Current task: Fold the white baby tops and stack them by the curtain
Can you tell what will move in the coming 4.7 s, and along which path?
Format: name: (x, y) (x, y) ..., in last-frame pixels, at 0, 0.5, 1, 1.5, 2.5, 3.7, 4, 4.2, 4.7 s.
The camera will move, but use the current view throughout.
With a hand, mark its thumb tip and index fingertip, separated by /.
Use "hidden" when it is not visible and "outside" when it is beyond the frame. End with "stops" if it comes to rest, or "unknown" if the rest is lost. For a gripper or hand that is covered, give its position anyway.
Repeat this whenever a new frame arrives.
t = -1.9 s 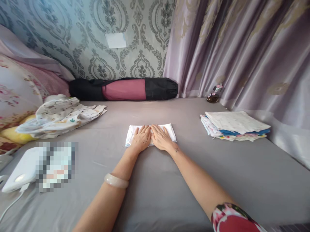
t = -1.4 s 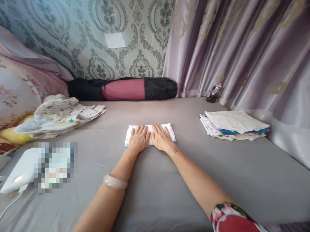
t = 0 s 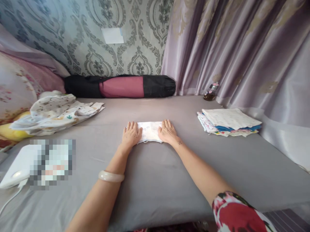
left hand: (141, 129)/(136, 124) (128, 130)/(128, 124) (124, 130)/(125, 124) (124, 130)/(124, 125) (122, 130)/(123, 125) (135, 133)/(139, 127) (137, 133)/(140, 127) (141, 134)/(141, 128) (144, 137)/(141, 128)
right hand: (160, 127)/(163, 121) (157, 128)/(158, 122) (147, 129)/(149, 122) (142, 128)/(144, 122) (131, 131)/(134, 123) (140, 130)/(140, 124) (140, 129)/(140, 123) (147, 126)/(151, 120) (148, 128)/(152, 122)

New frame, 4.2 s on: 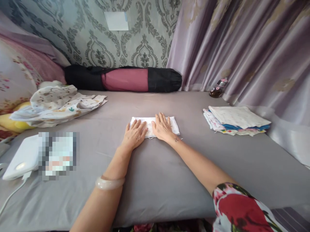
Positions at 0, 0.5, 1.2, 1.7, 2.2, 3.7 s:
folded white baby top: (154, 127) (154, 127) (154, 128) (154, 128) (159, 127) (242, 114)
left hand: (146, 130)/(146, 123) (149, 132)/(147, 123) (136, 124)/(131, 120) (136, 124)/(132, 126) (144, 118)/(139, 120) (230, 114)/(225, 115)
right hand: (152, 122)/(156, 115) (154, 123)/(157, 117) (171, 118)/(170, 115) (173, 124)/(173, 127) (175, 126)/(176, 128) (271, 108)/(265, 108)

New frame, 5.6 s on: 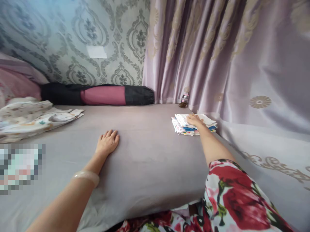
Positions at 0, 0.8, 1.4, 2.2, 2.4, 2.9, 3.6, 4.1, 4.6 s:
white baby top with hippo print: (25, 111) (25, 111) (25, 111) (25, 111) (23, 109) (18, 105) (83, 99) (116, 112) (126, 120)
left hand: (118, 136)/(117, 132) (117, 135)/(116, 131) (118, 133)/(116, 133) (8, 126)/(13, 122) unknown
right hand: (187, 115)/(189, 115) (165, 119)/(165, 115) (140, 139)/(141, 133) (140, 140)/(141, 134) (140, 141)/(140, 134) (140, 141)/(140, 134) (139, 138)/(139, 134) (117, 114)/(125, 107) (134, 110)/(132, 108)

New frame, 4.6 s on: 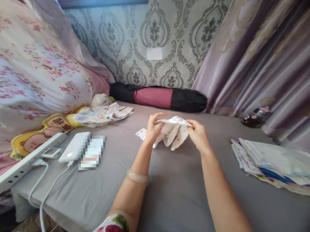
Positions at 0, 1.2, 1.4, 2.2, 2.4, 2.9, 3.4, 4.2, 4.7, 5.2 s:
white baby top with hippo print: (170, 131) (175, 143) (175, 143) (184, 139) (185, 139) (185, 139) (183, 135) (168, 135) (172, 133) (175, 128)
right hand: (186, 125)/(183, 121) (183, 134)/(179, 134) (179, 133)/(176, 131) (195, 127)/(194, 129) (197, 126)/(197, 129) (199, 126)/(197, 129) (201, 123)/(198, 124) (207, 120)/(201, 121) (215, 117)/(207, 117) (205, 103)/(201, 108)

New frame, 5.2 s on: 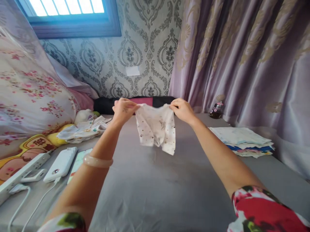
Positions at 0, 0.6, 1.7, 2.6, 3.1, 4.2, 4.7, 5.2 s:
white baby top with hippo print: (155, 127) (153, 116) (149, 153) (153, 151) (155, 144) (155, 141) stops
right hand: (169, 103)/(169, 107) (171, 102)/(168, 104) (169, 115)/(170, 118) (164, 131)/(164, 132) (164, 127)/(165, 128) (188, 139)/(188, 139) (193, 135)/(190, 134) (172, 139)/(170, 138)

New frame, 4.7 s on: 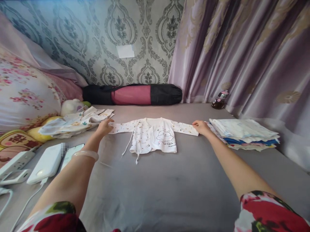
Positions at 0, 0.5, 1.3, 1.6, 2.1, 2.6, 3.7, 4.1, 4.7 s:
right hand: (194, 126)/(192, 125) (172, 133)/(170, 131) (174, 149)/(174, 144) (173, 151)/(174, 142) (172, 148)/(172, 143) (178, 150)/(175, 144) (154, 146)/(153, 146) (154, 138)/(154, 141) (152, 138)/(150, 139)

